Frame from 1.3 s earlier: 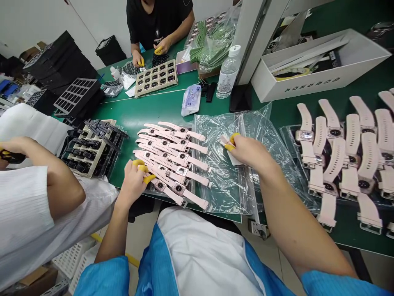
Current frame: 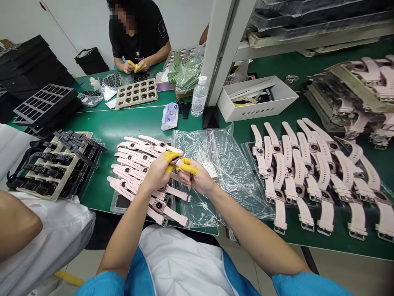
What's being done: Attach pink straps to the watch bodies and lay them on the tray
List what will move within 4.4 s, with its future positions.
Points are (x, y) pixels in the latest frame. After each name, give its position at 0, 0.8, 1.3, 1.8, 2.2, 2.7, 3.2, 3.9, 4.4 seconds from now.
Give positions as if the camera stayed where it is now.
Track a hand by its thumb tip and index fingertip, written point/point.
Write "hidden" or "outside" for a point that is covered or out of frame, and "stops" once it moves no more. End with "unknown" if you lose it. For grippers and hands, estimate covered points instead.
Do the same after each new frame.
smartwatch body: (174, 161) (174, 162) (174, 162) (171, 161) (143, 150) (176, 161) (177, 165) (134, 171) (129, 183)
left hand: (169, 165)/(182, 155) (175, 165)/(183, 156) (174, 166)/(182, 158) (176, 167)/(178, 157) (153, 148)/(150, 146) (172, 166)/(183, 155) (178, 167)/(185, 158) (134, 172)/(139, 172) (111, 192)/(114, 193)
right hand: (179, 164)/(181, 169) (180, 162)/(182, 169) (179, 160)/(181, 170) (180, 161)/(180, 168) (179, 163)/(186, 170) (178, 165)/(182, 170) (178, 164)/(184, 168) (173, 177)/(176, 184) (140, 213)/(142, 213)

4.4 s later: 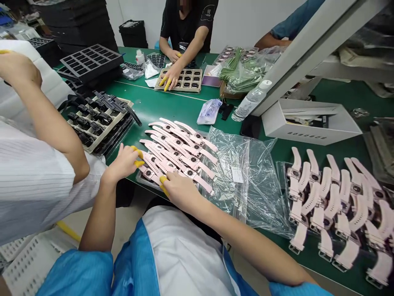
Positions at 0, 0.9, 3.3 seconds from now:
smartwatch body: (164, 157) (149, 172) hidden
clear tray of pink-strapped watches: (175, 158) (169, 162) (362, 200)
left hand: (140, 161)/(141, 162) (140, 180)/(137, 174) unknown
right hand: (164, 187)/(164, 188) (193, 131)/(193, 135) outside

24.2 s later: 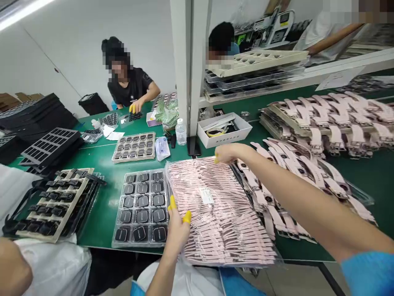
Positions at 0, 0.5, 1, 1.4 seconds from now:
clear bag full of pink straps: (217, 214) (214, 209) (211, 204) (209, 209)
left hand: (188, 212)/(172, 195) (186, 213)/(175, 199) (178, 216)/(177, 207) (177, 206)/(175, 214)
right hand: (215, 164)/(218, 163) (169, 176)/(167, 176) stops

